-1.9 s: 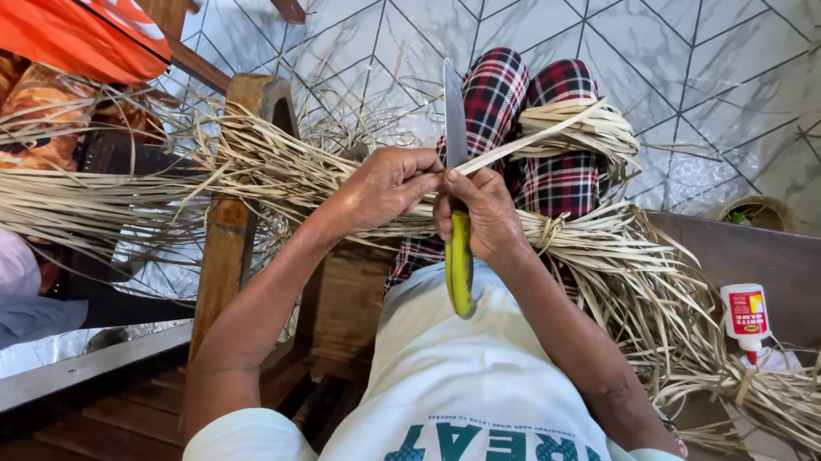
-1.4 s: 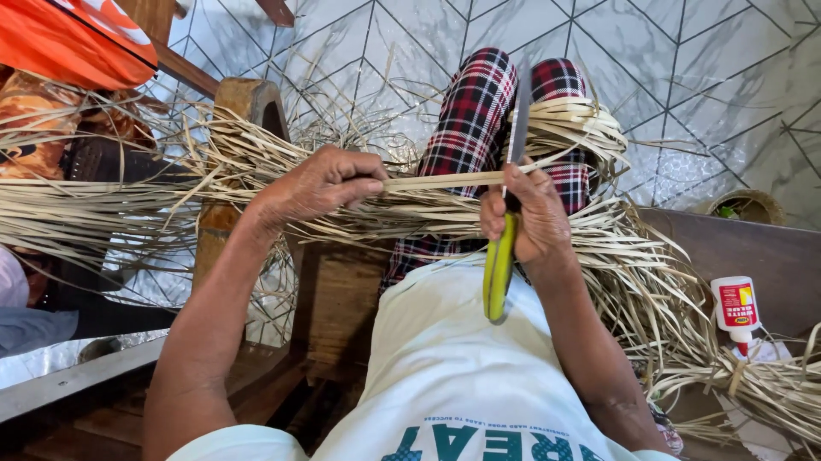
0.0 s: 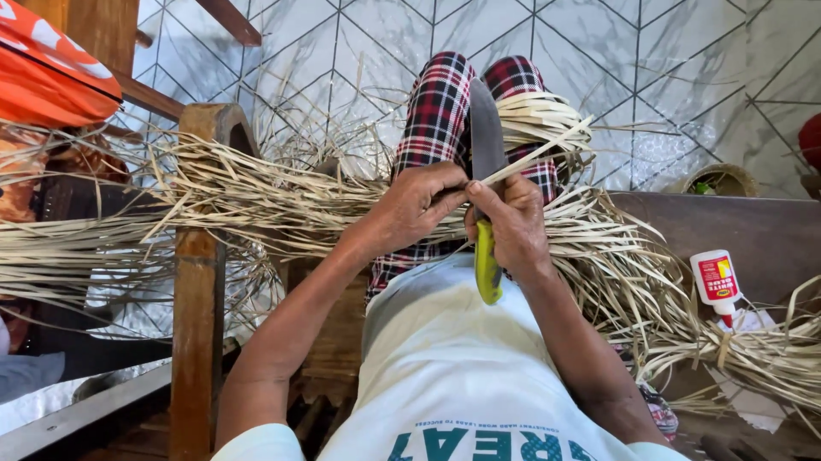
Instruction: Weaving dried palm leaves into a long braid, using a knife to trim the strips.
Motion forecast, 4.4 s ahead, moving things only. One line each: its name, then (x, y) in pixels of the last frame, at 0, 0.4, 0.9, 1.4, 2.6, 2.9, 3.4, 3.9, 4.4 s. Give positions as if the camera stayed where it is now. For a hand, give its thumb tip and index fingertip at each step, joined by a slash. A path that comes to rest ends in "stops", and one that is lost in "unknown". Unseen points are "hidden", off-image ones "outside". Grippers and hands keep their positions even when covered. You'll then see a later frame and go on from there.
knife with yellow-green handle: (486, 192) (537, 206) (574, 252) (468, 267) (470, 262) (470, 262) (470, 262) (468, 269) (520, 246)
single dried palm strip: (516, 166) (479, 206) (446, 124) (472, 125) (499, 162) (508, 161) (447, 100) (438, 75) (441, 65)
left hand: (467, 194)/(477, 196) (417, 218)/(422, 226) (388, 166)/(388, 175) (418, 165)/(419, 158) (452, 185)/(451, 162) (439, 180)/(459, 168) (391, 143)/(404, 161) (386, 126)/(407, 136) (392, 131)/(408, 145)
right hand: (471, 186)/(474, 196) (530, 195)/(526, 192) (571, 240)/(561, 240) (439, 272)/(449, 261) (506, 150)/(491, 150) (522, 150)/(509, 150) (480, 240)/(477, 241) (451, 261)/(450, 258) (514, 240)/(511, 236)

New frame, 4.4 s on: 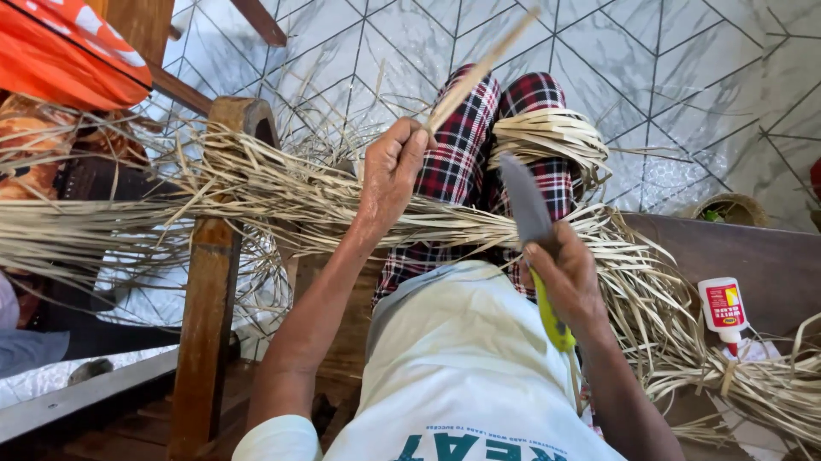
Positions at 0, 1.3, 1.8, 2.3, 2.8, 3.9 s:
knife with yellow-green handle: (539, 254) (685, 263) (491, 276) (482, 274) stops
single dried palm strip: (477, 72) (422, 158) (444, 60) (399, 33) (486, 51) (550, 137)
left hand: (424, 132)/(437, 146) (365, 178)/(374, 184) (388, 109)/(393, 106) (367, 74)/(360, 71) (444, 102)/(453, 103) (476, 165)/(479, 179)
right hand: (531, 248)/(528, 245) (719, 205)/(716, 236) (470, 272)/(484, 275) (465, 292)/(469, 259) (493, 137)/(498, 93) (546, 133)/(523, 131)

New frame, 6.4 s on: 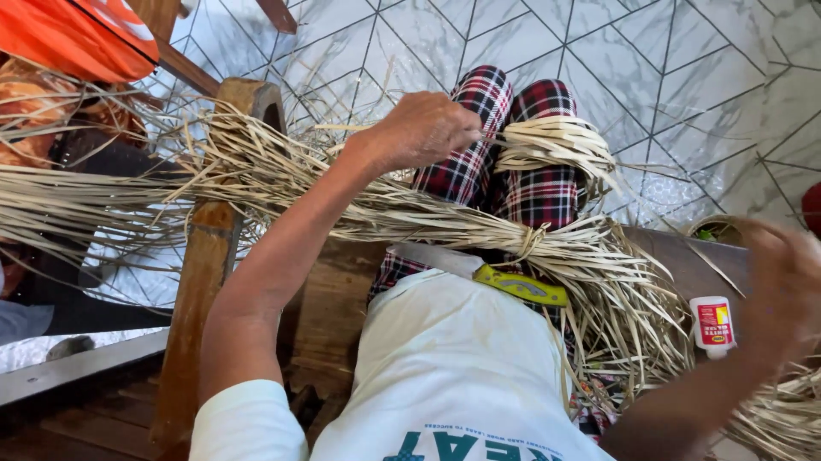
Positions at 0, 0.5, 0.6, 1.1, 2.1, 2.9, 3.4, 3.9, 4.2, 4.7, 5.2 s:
single dried palm strip: (490, 138) (523, 159) (522, 166) (502, 158) (514, 120) (562, 91) (557, 76) hidden hidden hidden hidden
small bunch of pale palm strips: (557, 143) (557, 143) (557, 143) (557, 143) (557, 143) (557, 143) (574, 142) (569, 144) (565, 151) (550, 140) (537, 144)
left hand: (474, 134)/(448, 146) (502, 164)/(482, 173) (496, 158)/(475, 172) (426, 137)/(407, 153) (344, 25)/(337, 38) (506, 122)/(496, 78) (564, 167)/(569, 118) (591, 173)/(616, 143) (582, 168)/(593, 147) (560, 152)/(572, 130) (552, 150)/(538, 116)
right hand: (735, 206)/(723, 199) (529, 173)/(522, 171) (543, 173)/(537, 178) (579, 188)/(573, 202) (683, 224)/(670, 242) (632, 127)/(619, 148) (602, 70)/(590, 99) (572, 119)/(570, 123) (561, 125)/(560, 127) (546, 110)/(542, 119) (538, 114)/(538, 109)

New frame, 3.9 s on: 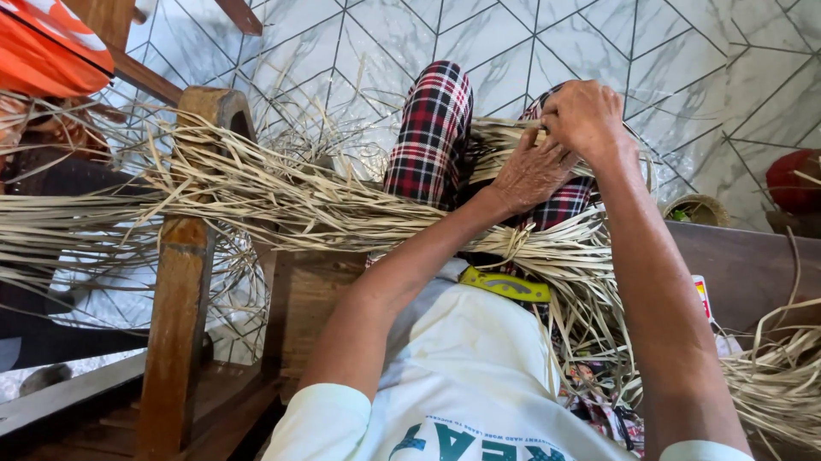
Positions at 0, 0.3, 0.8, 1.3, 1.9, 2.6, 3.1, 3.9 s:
small bunch of pale palm strips: (545, 143) (542, 151) (534, 137) (524, 139) (545, 124) (602, 116) (656, 112) (516, 137)
left hand: (569, 169)/(591, 138) (560, 166)/(569, 144) (537, 150)/(547, 128) (529, 148)/(513, 115) (529, 142)/(510, 116) (526, 137)/(505, 124) (548, 153)/(525, 101) (574, 149)/(569, 158)
right hand: (547, 117)/(545, 121) (536, 124)/(535, 125) (520, 110)/(517, 119) (513, 115)/(512, 109) (540, 170)/(551, 83) (662, 89)/(659, 93) (753, 185)/(812, 106) (520, 293)/(514, 254)

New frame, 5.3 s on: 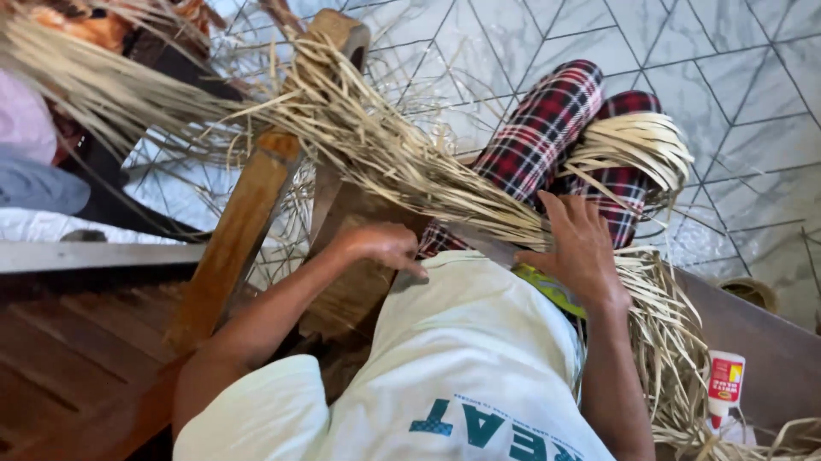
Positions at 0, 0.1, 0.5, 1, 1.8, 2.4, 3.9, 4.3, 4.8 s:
long tied bundle of palm leaves: (481, 205) (477, 206) (479, 196) (495, 192) (462, 202) (470, 231) (534, 238) (552, 240) (559, 236)
single narrow dried palm strip: hidden hidden hidden hidden hidden hidden (664, 206) (702, 190) (752, 179)
left hand: (424, 278)/(401, 271) (417, 275)/(399, 259) (432, 242)/(425, 237) (482, 154)/(482, 143) (376, 79)/(372, 56) (418, 127)/(406, 136) (476, 255)/(502, 230) (501, 246)/(509, 232) (494, 214)/(470, 231)
right hand: (518, 263)/(541, 197) (503, 263)/(527, 201) (515, 243)/(527, 213) (528, 242)/(528, 205) (528, 239)/(518, 223) (507, 270)/(504, 212) (674, 183)/(648, 193) (705, 190)/(689, 186) (800, 182)/(777, 179)

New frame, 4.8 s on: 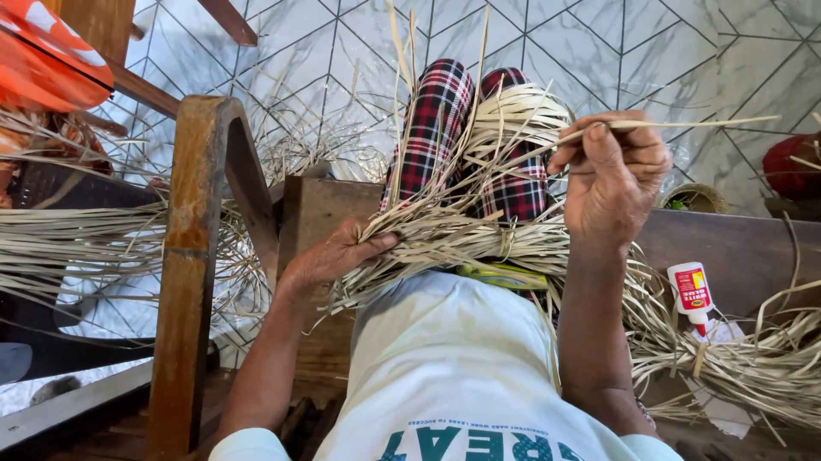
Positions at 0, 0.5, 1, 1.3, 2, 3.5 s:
long tied bundle of palm leaves: (443, 241) (429, 242) (398, 247) stops
single narrow dried palm strip: (571, 136) (577, 152) (531, 170) (515, 185) (510, 201) (486, 172)
left hand: (391, 237)/(377, 260) (380, 245)/(375, 197) (202, 254)/(25, 179) (278, 398)/(209, 379) (361, 191)/(370, 173) (408, 200)/(401, 191)
right hand: (604, 127)/(590, 128) (620, 134)/(602, 140) (597, 152)/(584, 155) (573, 179)/(554, 179) (572, 193)/(552, 191) (608, 116)/(603, 130)

